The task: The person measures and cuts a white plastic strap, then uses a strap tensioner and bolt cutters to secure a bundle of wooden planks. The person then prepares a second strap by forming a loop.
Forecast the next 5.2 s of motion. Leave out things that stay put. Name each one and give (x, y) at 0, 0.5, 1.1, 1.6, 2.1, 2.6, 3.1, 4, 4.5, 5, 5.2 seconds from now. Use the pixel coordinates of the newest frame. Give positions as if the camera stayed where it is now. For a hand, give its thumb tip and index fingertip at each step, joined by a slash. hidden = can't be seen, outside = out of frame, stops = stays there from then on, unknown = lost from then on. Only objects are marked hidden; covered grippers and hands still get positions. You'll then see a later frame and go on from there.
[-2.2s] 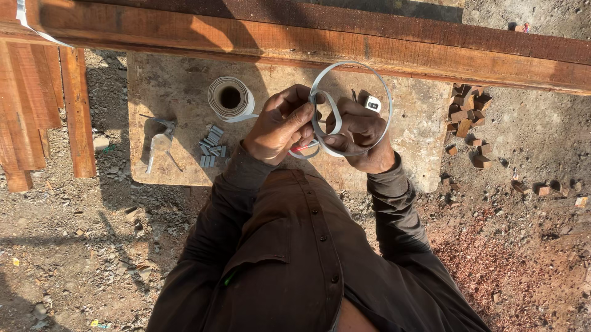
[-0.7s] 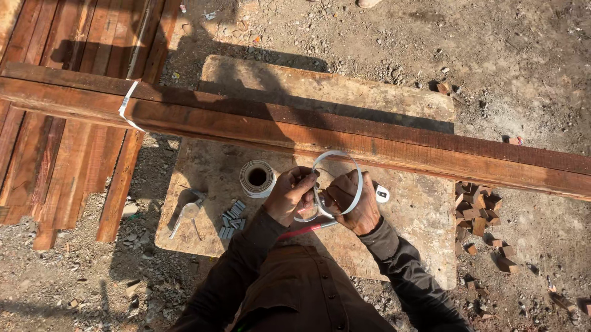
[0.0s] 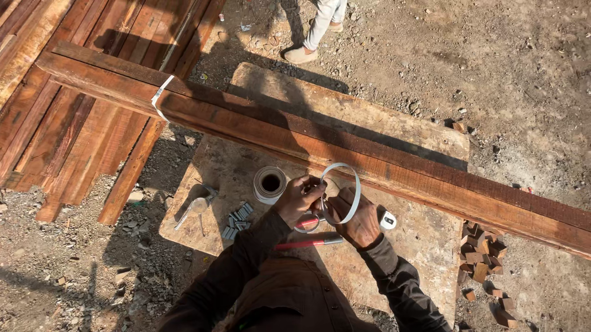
white plastic strap piece: (339, 194) (338, 197) (341, 199) (341, 204) (343, 205) (356, 186) (358, 187) (356, 201) (359, 198) (357, 188) (355, 190)
left hand: (323, 186)/(323, 191) (323, 187)/(324, 190) (326, 184)/(324, 191) (322, 186)/(324, 191) (329, 189)/(329, 194) (326, 174)/(335, 173) (332, 178)/(336, 179) (333, 182)/(336, 183) (332, 183)/(337, 181) (327, 180)/(330, 183) (327, 181)/(331, 183)
right hand: (329, 206)/(332, 203) (326, 213)/(326, 206) (324, 205)/(328, 206) (323, 218)/(322, 212) (322, 214)/(320, 208) (341, 205)/(355, 173) (336, 196)/(336, 193) (338, 177)/(345, 173) (342, 182)/(351, 178) (346, 189)/(355, 179) (341, 195)/(354, 178)

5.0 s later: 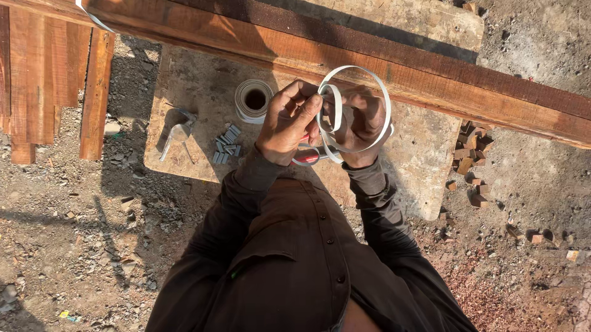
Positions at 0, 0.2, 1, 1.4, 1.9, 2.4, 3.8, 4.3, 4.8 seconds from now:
white plastic strap piece: (353, 109) (351, 111) (303, 115) (303, 129) (295, 125) (298, 127) (302, 132) (303, 133) (304, 139)
left hand: (315, 102)/(320, 105) (316, 103)/(320, 105) (308, 107)/(310, 89) (317, 130)/(312, 102) (298, 100)/(305, 93) (290, 100)/(295, 84) (311, 119)/(316, 110) (311, 114)/(319, 106) (315, 117)/(311, 102)
right hand: (339, 111)/(351, 97) (334, 119)/(349, 97) (322, 128)/(329, 129) (311, 136)/(316, 137) (309, 141)/(315, 151) (319, 166)/(313, 161) (320, 128)/(318, 141) (320, 125)/(321, 139) (320, 129)/(322, 147)

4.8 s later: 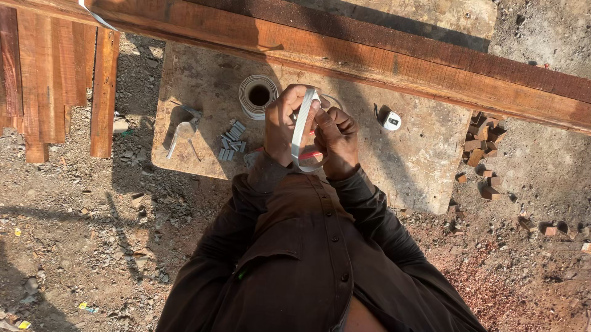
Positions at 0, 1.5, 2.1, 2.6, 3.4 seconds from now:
white plastic strap piece: (306, 127) (351, 100) (349, 106) (365, 135) (362, 114)
left hand: (316, 104)/(311, 88) (346, 125)/(346, 113) (330, 141)/(329, 141) (326, 162)/(324, 161) (346, 130)/(344, 132)
right hand: (322, 116)/(324, 134) (362, 94)/(345, 103) (349, 112)/(331, 119) (404, 122)/(376, 119) (398, 267)/(395, 273)

